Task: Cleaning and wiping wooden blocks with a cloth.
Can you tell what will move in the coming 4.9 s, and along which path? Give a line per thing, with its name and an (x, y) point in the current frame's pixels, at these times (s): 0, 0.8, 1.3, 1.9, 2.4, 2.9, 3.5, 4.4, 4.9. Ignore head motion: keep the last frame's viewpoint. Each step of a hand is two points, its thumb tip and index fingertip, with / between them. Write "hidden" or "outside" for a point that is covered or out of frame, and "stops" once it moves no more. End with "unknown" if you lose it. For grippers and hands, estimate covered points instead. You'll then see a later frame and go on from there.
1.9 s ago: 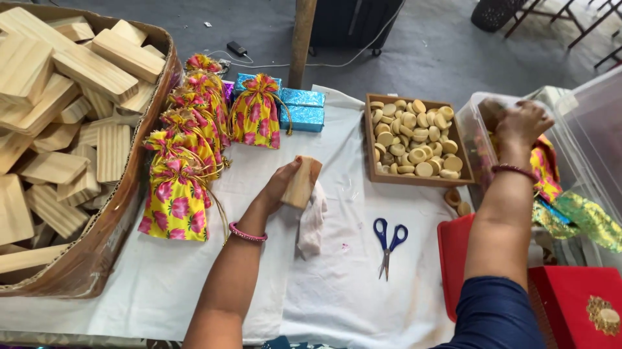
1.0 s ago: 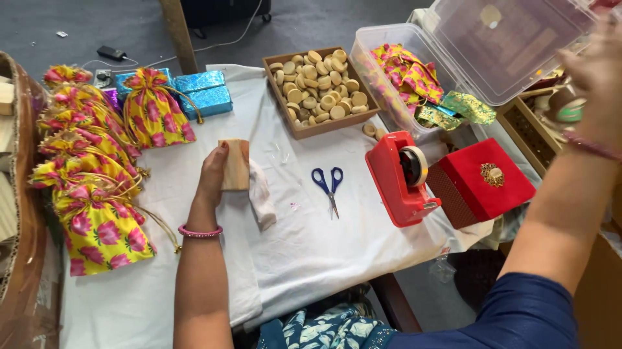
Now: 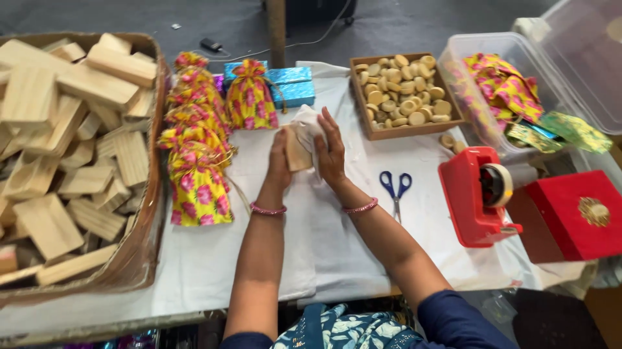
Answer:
rectangular wooden block: (297, 147) (294, 146) (295, 148) (295, 147) (294, 139) (294, 130) (292, 134) (289, 136) (292, 132)
pale pink wiping cloth: (311, 131) (312, 153) (314, 154) (315, 153) (297, 121) (309, 161) (312, 165) (307, 178) (312, 153)
blue-handled scissors: (397, 195) (397, 195) (434, 197) hidden hidden hidden hidden hidden hidden
left hand: (279, 132)/(294, 127) (303, 132)/(290, 118) (300, 127)/(295, 115) (301, 127)/(295, 116) (284, 126)/(285, 115) (275, 125)/(284, 114) (283, 127)/(284, 116) (288, 129)/(282, 113) (278, 131)/(274, 123)
right hand: (316, 135)/(315, 119) (334, 169)/(341, 150) (439, 209)/(443, 203) (577, 100)/(594, 83) (296, 134)/(296, 110) (311, 161)/(305, 151) (320, 148)/(315, 136) (305, 147)/(308, 125) (303, 152)/(316, 117)

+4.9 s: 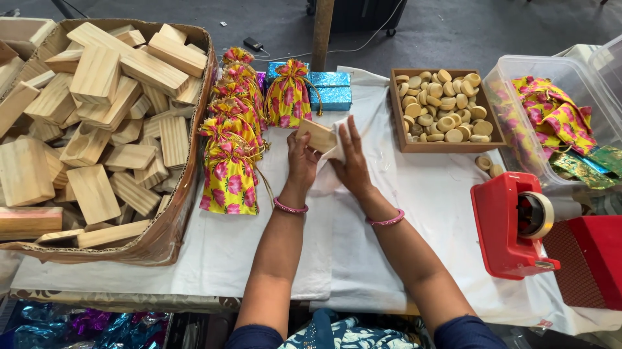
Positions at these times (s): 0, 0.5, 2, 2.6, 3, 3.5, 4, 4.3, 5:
rectangular wooden block: (317, 137) (323, 141) (316, 145) (324, 150) (322, 152) (328, 147) (341, 161) (335, 154) (320, 145)
pale pink wiping cloth: (335, 160) (338, 170) (337, 181) (331, 179) (329, 182) (329, 189) (348, 177) (342, 175) (328, 185)
left hand: (303, 135)/(300, 126) (312, 136)/(306, 124) (279, 138)/(297, 133) (325, 141)/(327, 122) (319, 136)/(328, 127) (312, 132)/(321, 128) (349, 152)/(355, 145) (342, 147)/(342, 132) (311, 133)/(313, 119)
right hand: (327, 158)/(342, 124) (337, 155)/(351, 127) (334, 152)/(341, 134) (330, 156)/(345, 123) (332, 162)/(325, 138) (327, 177)/(325, 170) (361, 139)/(349, 136) (346, 142)/(359, 129) (319, 162)/(327, 134)

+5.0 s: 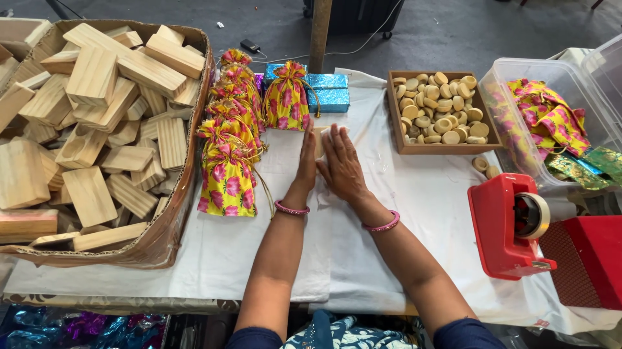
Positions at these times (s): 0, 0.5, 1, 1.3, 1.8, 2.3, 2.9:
rectangular wooden block: (319, 144) (319, 150) (309, 141) (344, 146) (322, 143) (331, 149) (325, 151)
pale pink wiping cloth: (328, 184) (337, 178) (333, 176) (357, 163) (332, 133) (345, 159) (335, 154)
left hand: (310, 133)/(312, 118) (302, 133)/(309, 124) (289, 133)/(288, 120) (325, 142)/(323, 123) (316, 137)/(318, 120) (331, 143)/(328, 126) (314, 132)/(330, 121)
right hand: (319, 161)/(327, 134) (344, 150)/(342, 135) (316, 162)/(327, 137) (377, 134)/(380, 124) (331, 153)/(329, 133) (342, 146)/(348, 128) (331, 154)/(332, 135)

